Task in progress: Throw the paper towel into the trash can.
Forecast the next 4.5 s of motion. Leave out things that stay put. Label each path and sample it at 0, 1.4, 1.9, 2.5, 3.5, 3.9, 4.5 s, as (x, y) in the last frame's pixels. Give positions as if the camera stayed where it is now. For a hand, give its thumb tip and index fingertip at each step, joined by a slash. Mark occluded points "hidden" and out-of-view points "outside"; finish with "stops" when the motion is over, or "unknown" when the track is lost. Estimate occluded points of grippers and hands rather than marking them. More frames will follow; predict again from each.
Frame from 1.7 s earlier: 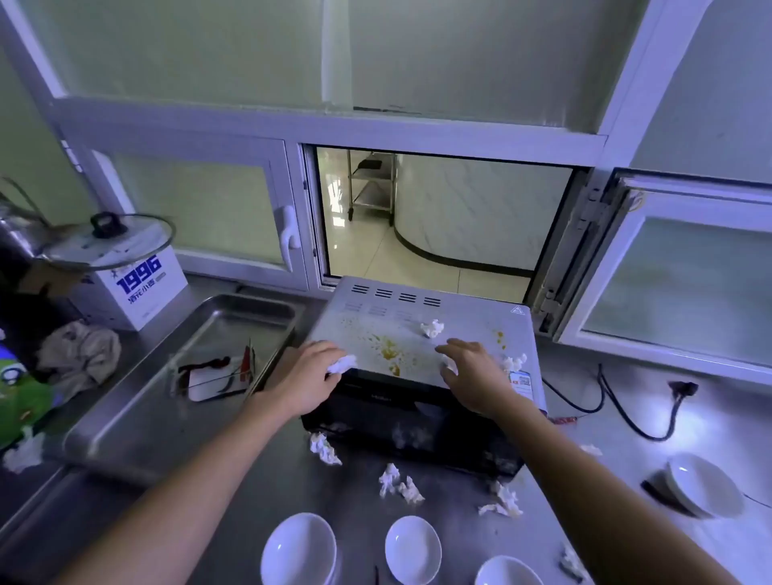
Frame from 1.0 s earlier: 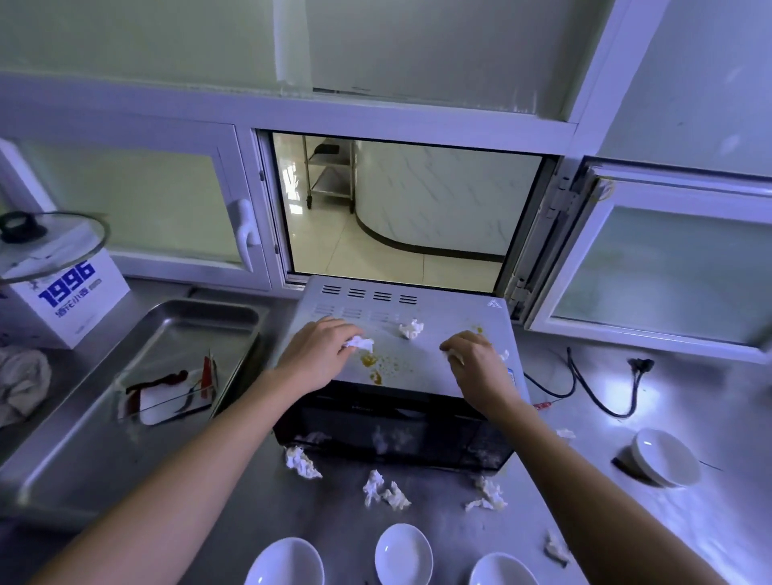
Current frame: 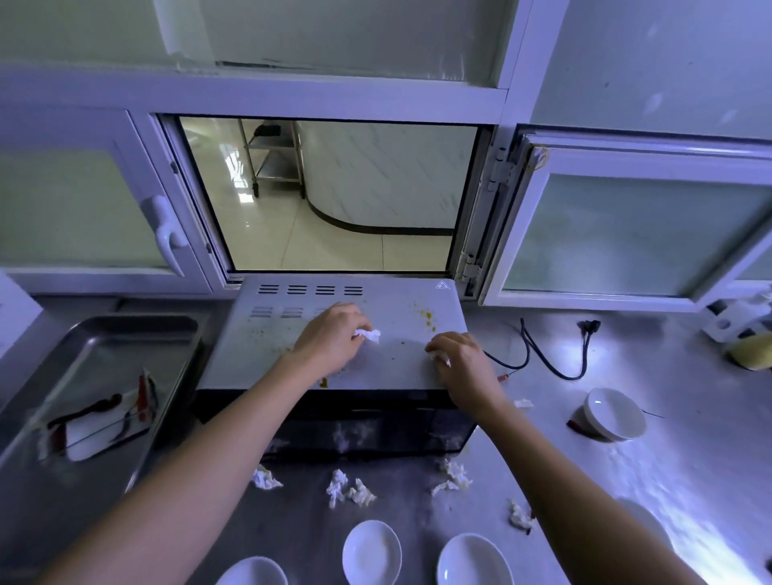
crumpled white paper towel: (367, 334) outside outside outside outside hidden hidden
crumpled white paper towel: (440, 357) outside outside outside hidden hidden hidden
left hand: (358, 332)/(367, 329) outside outside outside outside outside outside
right hand: (444, 358)/(430, 352) outside outside outside unknown

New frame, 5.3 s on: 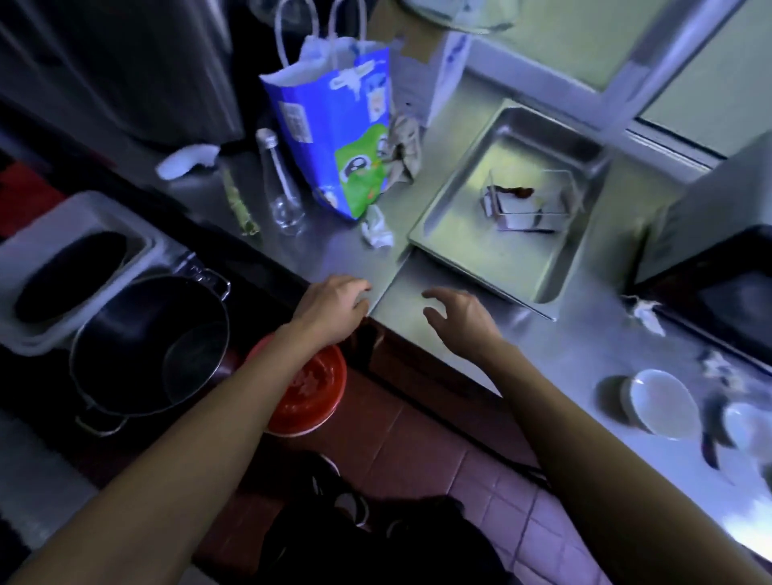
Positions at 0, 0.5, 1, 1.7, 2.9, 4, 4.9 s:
crumpled stained paper towel: (647, 315) (647, 315) (647, 315) (647, 315) hidden hidden outside
left hand: (367, 302)/(367, 287) (606, 334)/(604, 321) (696, 362)/(695, 346) (654, 337)/(662, 320) (675, 340)/(682, 343) outside outside
right hand: (428, 311)/(426, 296) (675, 379)/(666, 359) outside/(766, 422) (748, 389)/(745, 373) (744, 390)/(729, 374) outside outside

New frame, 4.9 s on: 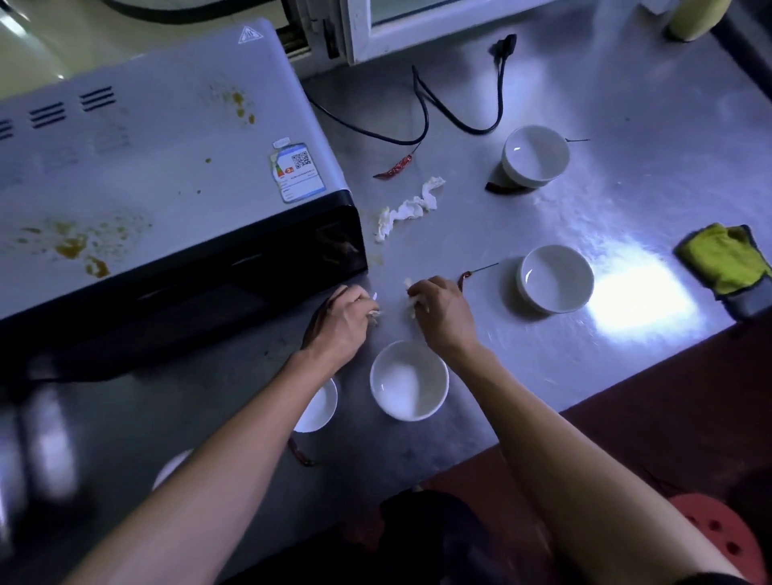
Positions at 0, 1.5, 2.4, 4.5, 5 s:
crumpled stained paper towel: (373, 314) outside outside hidden hidden
crumpled stained paper towel: (373, 314) outside outside hidden hidden
crumpled white paper towel: (415, 298) outside outside hidden hidden
left hand: (364, 308)/(373, 314) outside outside outside outside
right hand: (426, 307)/(414, 297) outside outside outside outside

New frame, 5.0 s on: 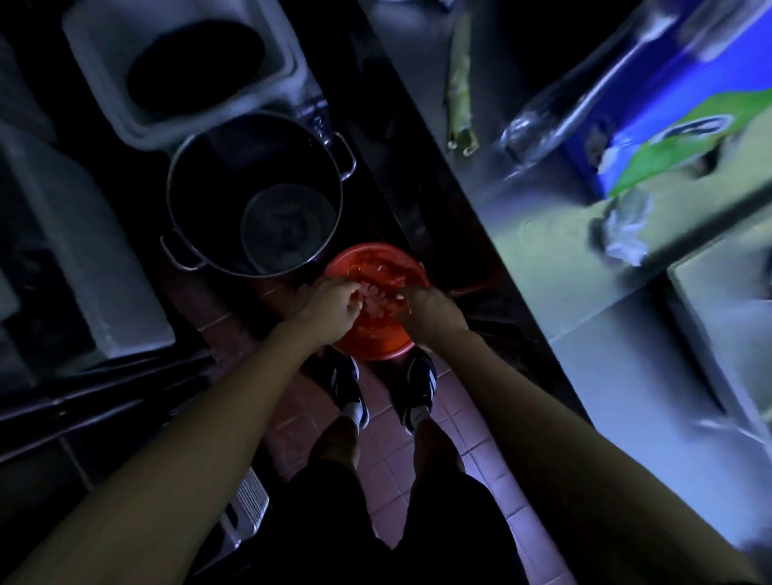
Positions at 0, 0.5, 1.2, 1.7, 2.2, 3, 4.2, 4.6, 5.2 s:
left hand: (361, 301)/(359, 282) (458, 288)/(461, 257) (726, 520)/(729, 477) outside outside outside outside outside outside
right hand: (398, 306)/(397, 299) (515, 314)/(509, 294) outside outside outside outside outside outside outside

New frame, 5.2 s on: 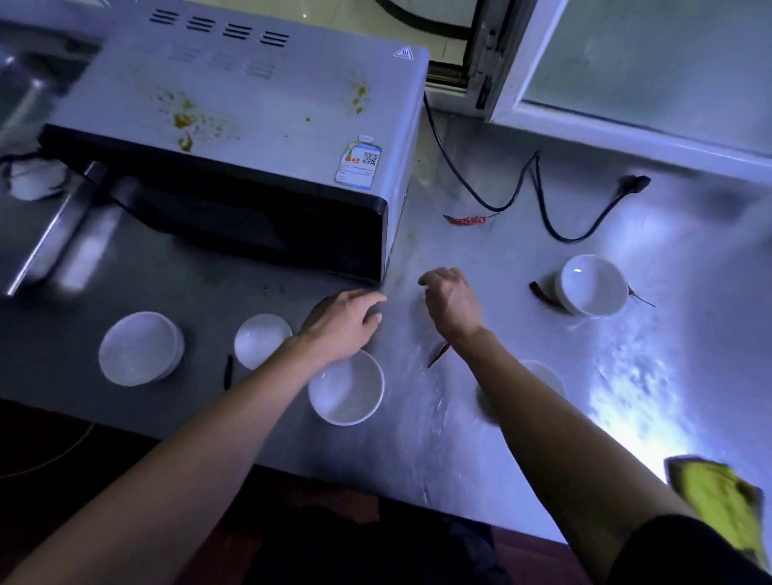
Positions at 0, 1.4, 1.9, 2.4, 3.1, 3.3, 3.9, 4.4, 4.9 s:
left hand: (378, 311)/(384, 292) outside outside outside outside outside outside outside outside
right hand: (441, 291)/(427, 283) outside outside outside outside outside outside outside outside

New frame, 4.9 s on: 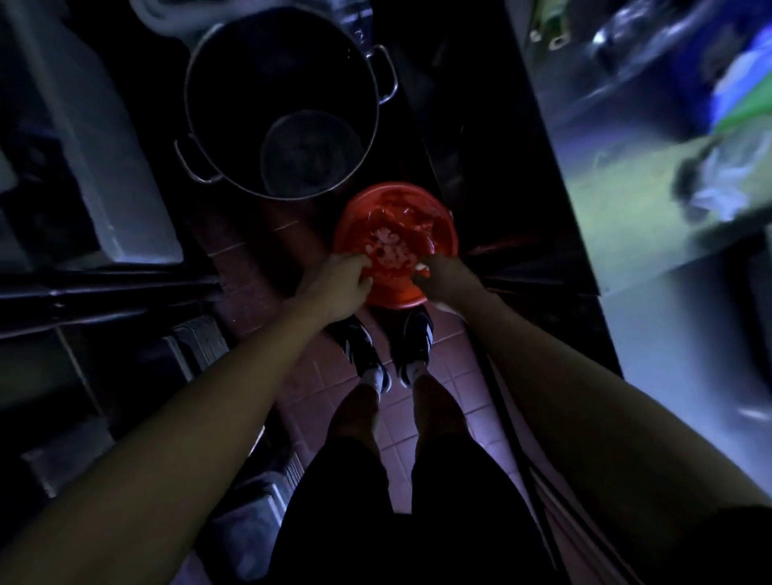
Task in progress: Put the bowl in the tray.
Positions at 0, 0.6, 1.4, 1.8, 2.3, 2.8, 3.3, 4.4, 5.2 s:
left hand: (372, 278)/(371, 263) (531, 309)/(532, 284) outside outside outside outside outside outside outside
right hand: (414, 277)/(418, 272) (595, 347)/(587, 326) outside outside outside outside outside outside outside

